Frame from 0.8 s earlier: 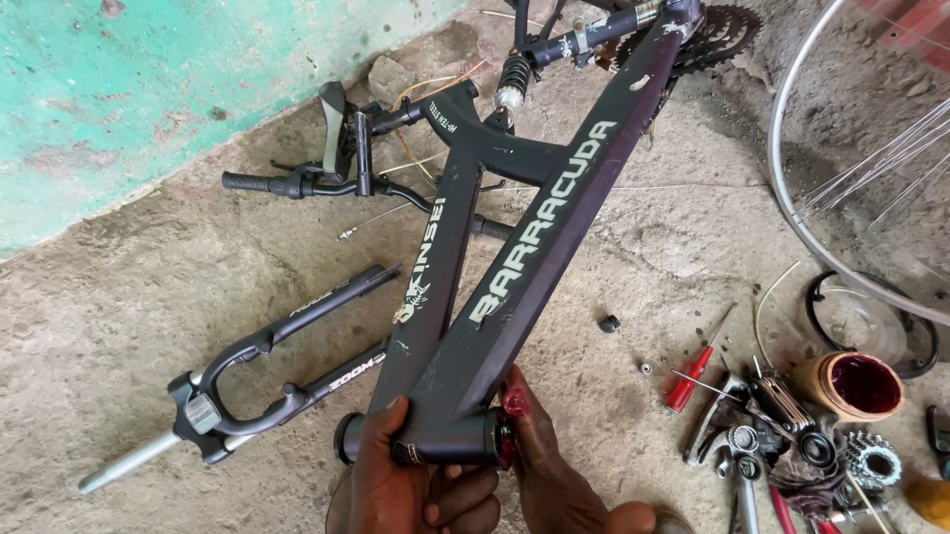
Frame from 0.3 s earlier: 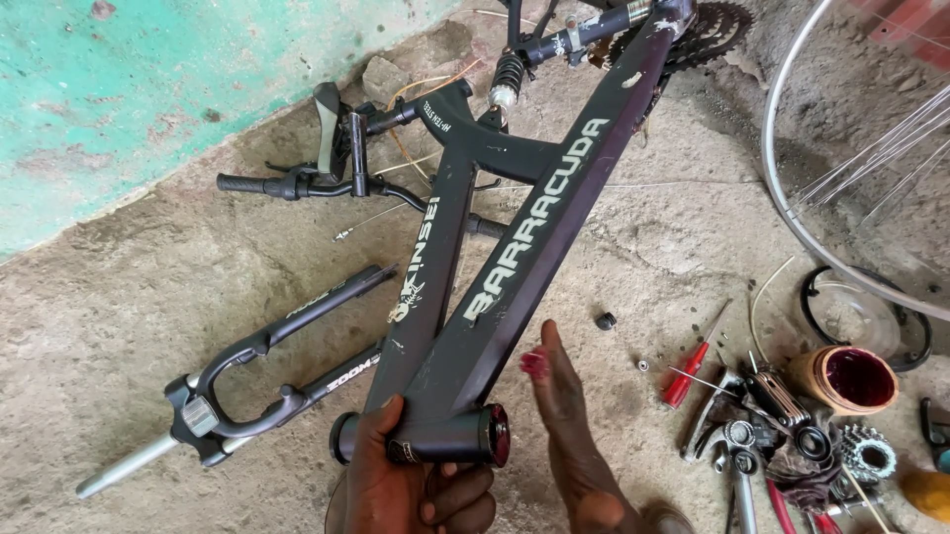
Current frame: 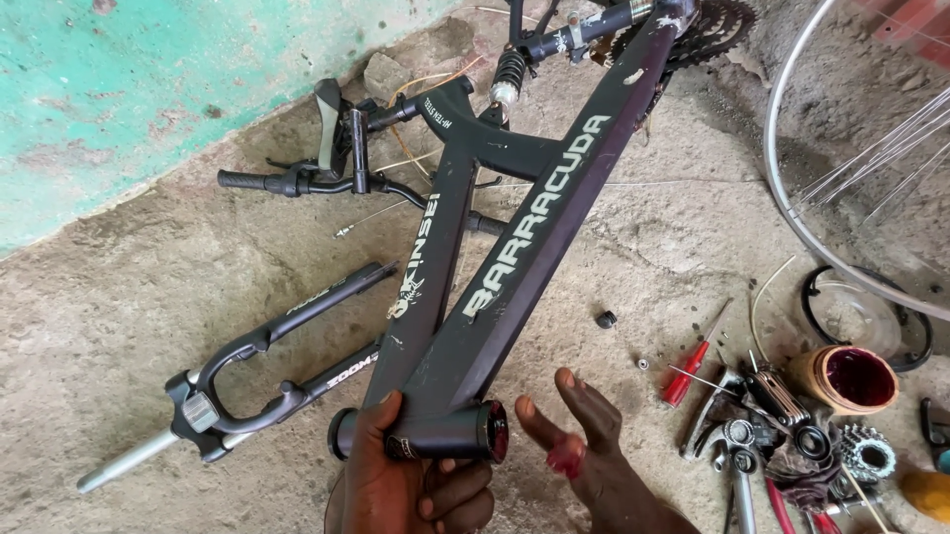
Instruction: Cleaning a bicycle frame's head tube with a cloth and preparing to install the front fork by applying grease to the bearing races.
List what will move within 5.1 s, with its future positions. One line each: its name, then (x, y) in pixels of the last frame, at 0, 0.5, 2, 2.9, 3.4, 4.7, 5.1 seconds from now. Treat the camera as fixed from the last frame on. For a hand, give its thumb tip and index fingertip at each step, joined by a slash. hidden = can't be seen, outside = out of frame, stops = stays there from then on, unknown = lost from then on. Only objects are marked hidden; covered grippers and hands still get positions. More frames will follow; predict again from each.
caged ball bearing ring: hidden hidden hidden hidden hidden (649, 406) (531, 427)
left hand: (391, 394)/(481, 380) (390, 396)/(476, 382) (397, 394)/(493, 405) (403, 394)/(485, 376) (406, 385)/(466, 367) (408, 396)/(487, 394) (403, 396)/(495, 404)
right hand: (533, 493)/(519, 413) (526, 500)/(514, 447) (584, 363)/(530, 403) (728, 466)/(576, 350) (739, 441)/(803, 389) (642, 434)/(699, 321) (557, 444)/(586, 334)

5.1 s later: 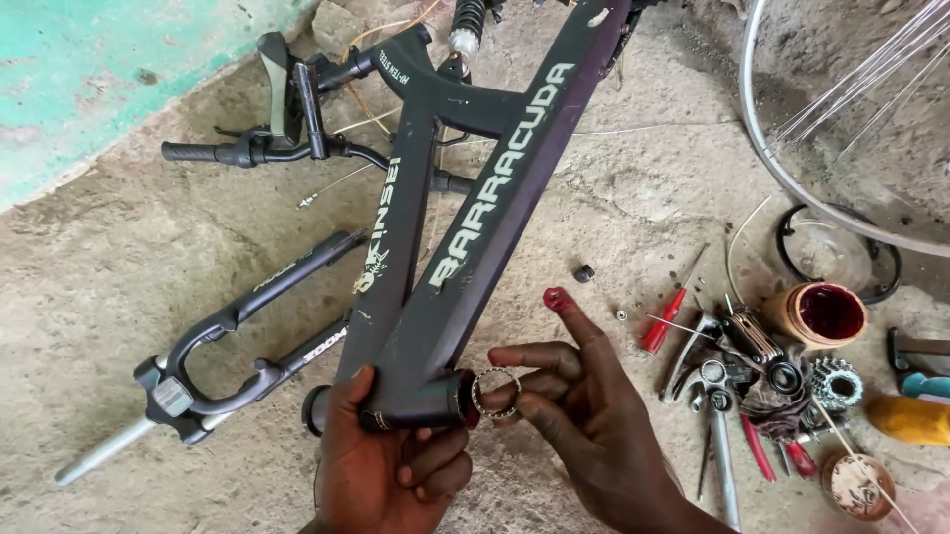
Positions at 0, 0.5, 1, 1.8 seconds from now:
caged ball bearing ring: (496, 393) (499, 380) (492, 397) (475, 396)
left hand: (363, 369)/(462, 372) (366, 371)/(452, 351) (367, 371)/(455, 356) (369, 368)/(454, 366)
right hand: (522, 409)/(551, 296) (523, 401)/(559, 297) (518, 402)/(554, 299) (496, 393)/(571, 306)

